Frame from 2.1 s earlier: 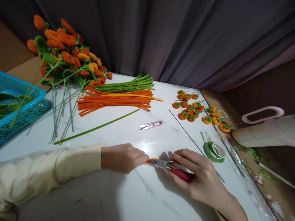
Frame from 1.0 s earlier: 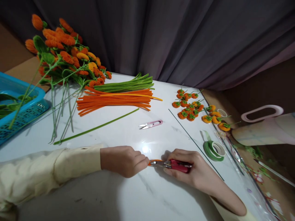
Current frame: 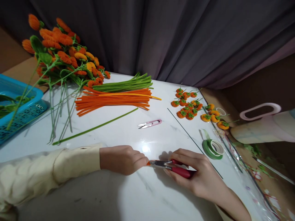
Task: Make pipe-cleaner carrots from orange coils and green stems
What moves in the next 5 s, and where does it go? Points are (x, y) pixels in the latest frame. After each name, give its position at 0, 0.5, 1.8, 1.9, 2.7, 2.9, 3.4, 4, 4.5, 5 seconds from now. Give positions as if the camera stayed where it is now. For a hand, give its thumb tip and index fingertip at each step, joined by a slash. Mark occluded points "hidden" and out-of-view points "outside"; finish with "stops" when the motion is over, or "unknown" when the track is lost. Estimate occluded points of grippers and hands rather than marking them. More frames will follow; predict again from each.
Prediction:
red-handled pliers: (172, 167) (171, 165) outside stops
orange pipe cleaner: (148, 163) (148, 162) (173, 181) (170, 184) (157, 186) (158, 184) (156, 173) (153, 141) (168, 131) (172, 117)
thin wooden stick: hidden hidden (184, 192) (186, 197) (189, 203) (187, 194) (179, 176) (188, 160) (197, 147) (210, 115)
left hand: (144, 162)/(141, 163) (142, 161)/(141, 162) (158, 181)/(155, 180) (159, 185)/(156, 184) (155, 192)/(163, 188) (152, 190)/(166, 185) (145, 173)/(163, 170) (152, 132)/(148, 140) (179, 134)/(169, 130) (170, 116)/(175, 112)
right hand: (170, 168)/(165, 162) (169, 166)/(164, 163) (239, 187)/(214, 172) (210, 197)/(183, 184) (166, 183)/(160, 177) (165, 183)/(161, 175) (156, 175)/(151, 182) (167, 150)/(167, 161) (173, 123)/(174, 135) (170, 126)/(165, 148)

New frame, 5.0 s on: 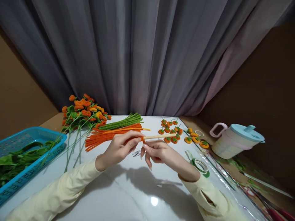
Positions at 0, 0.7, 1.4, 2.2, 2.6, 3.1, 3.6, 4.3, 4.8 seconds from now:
orange pipe cleaner: (142, 140) (146, 156) (144, 152) (143, 153) (143, 144) (143, 153) (142, 144) (144, 142) (142, 145)
thin wooden stick: (156, 137) (161, 163) (149, 155) (148, 155) (154, 145) (152, 159) (149, 142) (150, 140) (152, 146)
left hand: (139, 139)/(144, 137) (145, 153)/(143, 161) (141, 148)/(141, 154) (141, 149)/(142, 155) (141, 141)/(144, 142) (141, 150)/(142, 157) (138, 141)/(145, 141) (139, 141)/(146, 140) (140, 141)/(145, 142)
right hand: (142, 145)/(143, 158) (147, 151)/(158, 161) (157, 158)/(155, 162) (153, 157)/(154, 163) (144, 144)/(147, 155) (155, 153)/(156, 158) (147, 153)/(147, 161) (149, 151)/(149, 158) (147, 144)/(150, 155)

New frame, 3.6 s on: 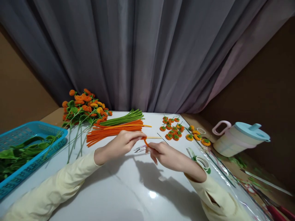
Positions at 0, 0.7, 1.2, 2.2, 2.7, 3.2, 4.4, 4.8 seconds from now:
orange pipe cleaner: (145, 140) (147, 138) (145, 141) (145, 141) (144, 133) (146, 148) (153, 136) (151, 136)
thin wooden stick: (152, 138) (153, 136) (155, 142) (151, 143) (152, 133) (154, 151) (163, 134) (161, 134)
left hand: (141, 137)/(148, 137) (142, 137)/(149, 136) (143, 137)/(148, 138) (140, 139)/(147, 140) (140, 132)/(145, 132) (143, 144)/(147, 149) (141, 139)/(153, 132) (143, 140)/(153, 134)
right hand: (150, 150)/(149, 157) (151, 147)/(151, 154) (150, 140)/(153, 151) (163, 151)/(156, 151) (148, 136)/(148, 146) (162, 150)/(158, 153) (160, 130)/(155, 146) (156, 131)/(154, 145)

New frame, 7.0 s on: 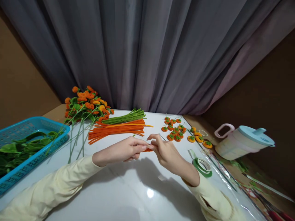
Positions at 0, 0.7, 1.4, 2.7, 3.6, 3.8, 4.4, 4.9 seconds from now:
red-handled pliers: (275, 214) (275, 214) (275, 214) (237, 203) (168, 168) stops
orange pipe cleaner: (147, 149) (150, 180) (152, 177) (150, 165) (149, 162) stops
thin wooden stick: hidden hidden (162, 179) (159, 163) (157, 158) stops
left hand: (151, 147)/(153, 153) (153, 176)/(155, 184) (155, 174)/(156, 182) (151, 161)/(153, 166) (149, 159)/(153, 163) stops
right hand: (152, 145)/(148, 141) (154, 174)/(149, 171) (215, 174)/(208, 168) (226, 200)/(215, 188) (171, 172)/(172, 170) (170, 172)/(171, 170) (168, 172)/(171, 172) (170, 173)/(172, 171)

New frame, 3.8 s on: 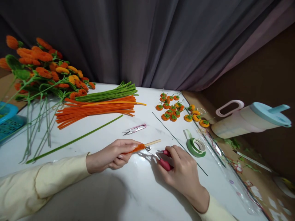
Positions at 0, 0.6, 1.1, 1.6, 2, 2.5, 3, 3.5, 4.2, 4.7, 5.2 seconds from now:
red-handled pliers: (161, 158) (161, 158) (162, 158) (164, 158) (164, 157) (164, 159) (164, 158) (165, 160) (167, 166) (169, 165) (170, 156)
orange pipe cleaner: (137, 148) (136, 148) (136, 149) (137, 149) (137, 149) (137, 150) (138, 150) (138, 152) (142, 158) (141, 158) (140, 152)
thin wooden stick: (148, 144) (148, 144) (148, 145) (149, 145) (149, 145) (149, 146) (149, 147) (150, 148) (152, 156) (152, 155) (149, 152)
left hand: (137, 146)/(143, 148) (138, 145)/(143, 148) (138, 146)/(143, 149) (138, 146)/(143, 149) (139, 146)/(144, 149) (137, 146)/(143, 151) (138, 147)/(144, 151) (138, 147)/(143, 152) (137, 160)/(148, 156) (141, 161)/(149, 155) (142, 152)/(142, 156)
right hand: (163, 158)/(165, 155) (160, 157)/(164, 157) (163, 159)/(165, 157) (165, 159)/(167, 156) (166, 159)/(167, 157) (166, 159)/(167, 157) (166, 159)/(167, 157) (163, 160)/(166, 159) (162, 174)/(177, 173) (165, 170)/(171, 171) (175, 153)/(173, 145)

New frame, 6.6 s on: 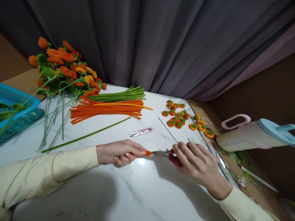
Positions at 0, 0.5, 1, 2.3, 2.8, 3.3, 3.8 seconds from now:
red-handled pliers: (171, 156) (171, 154) (170, 157) (171, 166) (171, 165) (172, 167) (173, 167)
thin wooden stick: (154, 153) (155, 155) (156, 161) (157, 154) stops
left hand: (149, 152)/(145, 157) (150, 155)/(150, 159) (151, 161)/(152, 163) (151, 156)/(152, 158) (150, 156)/(152, 157) (146, 158)/(152, 155) (146, 159)/(152, 156)
right hand: (174, 151)/(173, 149) (175, 157)/(175, 157) (173, 166)/(175, 164) (174, 162)/(174, 158) (173, 163)/(175, 165) (172, 168)/(173, 166) (168, 172)/(172, 172)

